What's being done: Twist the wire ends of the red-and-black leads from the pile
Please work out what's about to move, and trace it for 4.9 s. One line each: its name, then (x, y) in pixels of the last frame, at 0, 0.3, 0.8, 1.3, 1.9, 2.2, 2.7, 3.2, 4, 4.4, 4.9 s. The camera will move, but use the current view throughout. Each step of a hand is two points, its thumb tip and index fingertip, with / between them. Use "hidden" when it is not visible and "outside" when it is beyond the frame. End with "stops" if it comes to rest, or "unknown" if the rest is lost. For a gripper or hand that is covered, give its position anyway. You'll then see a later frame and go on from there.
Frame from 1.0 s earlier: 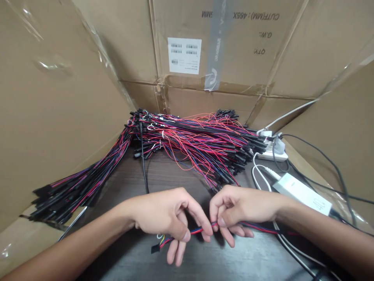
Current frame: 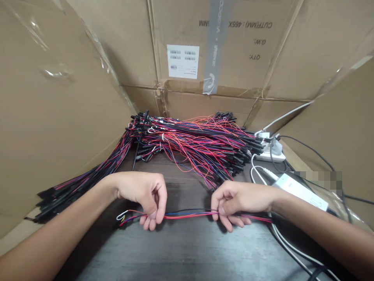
red, black and blue wire harness: (193, 214) (193, 211) (194, 210) (196, 203) (197, 188) (198, 185) (197, 183) (197, 185) stops
left hand: (152, 222)/(161, 226) (160, 223)/(163, 221) (165, 216)/(172, 217) (173, 202)/(179, 205) (180, 187)/(175, 193) (179, 183)/(174, 191) (181, 180)/(175, 189) (180, 181)/(176, 190) (184, 186)/(181, 190) (185, 182)/(177, 189) (184, 185)/(180, 191)
right hand: (220, 218)/(218, 222) (215, 215)/(220, 221) (217, 217)/(223, 224) (221, 211)/(227, 218) (216, 197)/(224, 205) (216, 192)/(225, 201) (215, 193)/(218, 196) (213, 192)/(217, 190) (213, 192)/(219, 192) stops

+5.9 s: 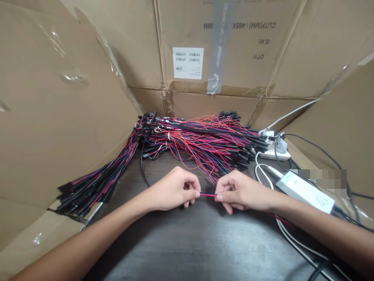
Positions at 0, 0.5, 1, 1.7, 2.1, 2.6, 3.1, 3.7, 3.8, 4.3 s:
red, black and blue wire harness: (209, 195) (208, 198) (208, 196) (206, 198) (208, 196) (208, 197) (208, 200) (208, 200) (205, 185) (195, 162)
left hand: (199, 195)/(198, 200) (200, 197)/(199, 201) (197, 199)/(199, 201) (192, 201)/(194, 204) (189, 200)/(198, 207) (188, 203)/(202, 209) (183, 204)/(201, 209) (190, 215)/(199, 224) (192, 206)/(201, 210) (196, 183)/(201, 177)
right hand: (214, 200)/(221, 204) (214, 203)/(221, 206) (215, 203)/(221, 205) (214, 204)/(221, 207) (213, 202)/(219, 204) (212, 202)/(219, 205) (217, 207)/(218, 210) (222, 191)/(225, 201) (218, 175)/(221, 182) (210, 165)/(206, 168)

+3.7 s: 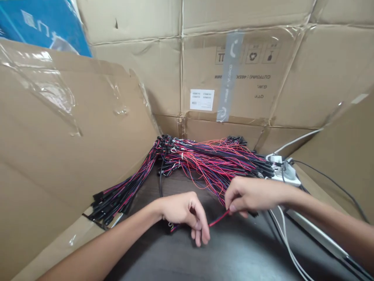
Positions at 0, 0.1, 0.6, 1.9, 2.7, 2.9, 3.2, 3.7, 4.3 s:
red, black and blue wire harness: (219, 219) (216, 205) (207, 181) (208, 181) (210, 182) (210, 179) (210, 180) stops
small piece of black tape: hidden hidden hidden hidden (210, 208) (210, 205) (211, 203) (217, 212) (218, 212)
left hand: (201, 233)/(210, 243) (204, 224)/(212, 228) (208, 202)/(212, 196) (208, 206)/(212, 196) (206, 208)/(218, 196) (206, 206)/(217, 195) (206, 208)/(218, 195) (211, 205)/(220, 190) (210, 209)/(220, 188)
right hand: (232, 212)/(235, 223) (227, 196)/(230, 203) (221, 186)/(217, 189) (223, 225)/(223, 232) (212, 206)/(214, 209) (214, 208)/(214, 209) (217, 206)/(215, 208) (212, 202)/(213, 206) (210, 199)/(215, 206)

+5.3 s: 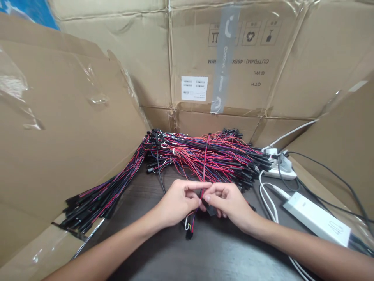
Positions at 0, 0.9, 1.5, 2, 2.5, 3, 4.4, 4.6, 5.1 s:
red, black and blue wire harness: (204, 176) (199, 176) (201, 174) (201, 177) (214, 191) (214, 196) (179, 222) stops
small piece of black tape: (212, 210) outside outside hidden hidden hidden hidden hidden hidden
left hand: (200, 203)/(211, 184) (195, 202)/(206, 185) (195, 203)/(207, 185) (193, 204)/(208, 190) (186, 224)/(210, 225) (184, 226)/(206, 228) (194, 231)/(195, 224) (196, 231)/(196, 226) (201, 220)/(199, 222)
right hand: (204, 197)/(206, 202) outside outside outside (236, 160)/(221, 156) (234, 166)/(229, 171) (211, 216)/(208, 219) (215, 217)/(207, 221) (217, 220)/(206, 214)

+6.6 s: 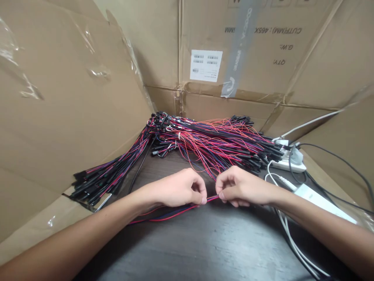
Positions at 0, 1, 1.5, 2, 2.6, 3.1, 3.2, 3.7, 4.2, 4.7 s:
red, black and blue wire harness: (188, 208) (211, 202) (212, 201) (214, 200) (212, 198) (217, 200) (218, 199) (220, 195) (217, 197) (216, 204)
right hand: (223, 199)/(222, 200) (226, 201)/(229, 204) (216, 205)/(218, 209) (227, 202)/(232, 204) (219, 199)/(223, 205) (229, 201)/(236, 207) (231, 201)/(238, 206) (232, 195)/(240, 200) (226, 197)/(230, 207) (222, 201)/(226, 214)

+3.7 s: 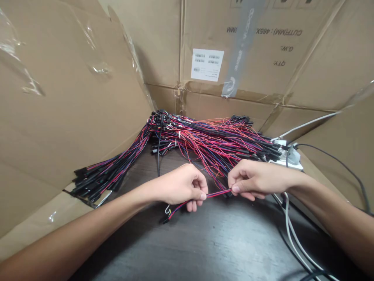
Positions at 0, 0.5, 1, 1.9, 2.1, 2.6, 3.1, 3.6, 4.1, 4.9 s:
red, black and blue wire harness: (219, 193) (215, 195) (214, 201) (220, 190) (220, 188) (219, 192) (218, 189) (219, 194) (215, 198) (216, 199)
left hand: (204, 198)/(203, 202) (203, 198)/(205, 204) (205, 202)/(207, 209) (209, 192)/(205, 200) (208, 190)/(205, 195) (204, 198)/(204, 200) (205, 195)/(206, 196) (210, 197)/(209, 201) (211, 198)/(209, 206) (211, 200)/(213, 202)
right hand: (231, 193)/(238, 198) (225, 194)/(228, 204) (221, 199)/(224, 211) (228, 189)/(238, 197) (228, 188)/(238, 196) (229, 191)/(238, 199) (227, 190)/(226, 192) (226, 195)/(226, 200) (220, 200)/(220, 203) (221, 199)/(223, 205)

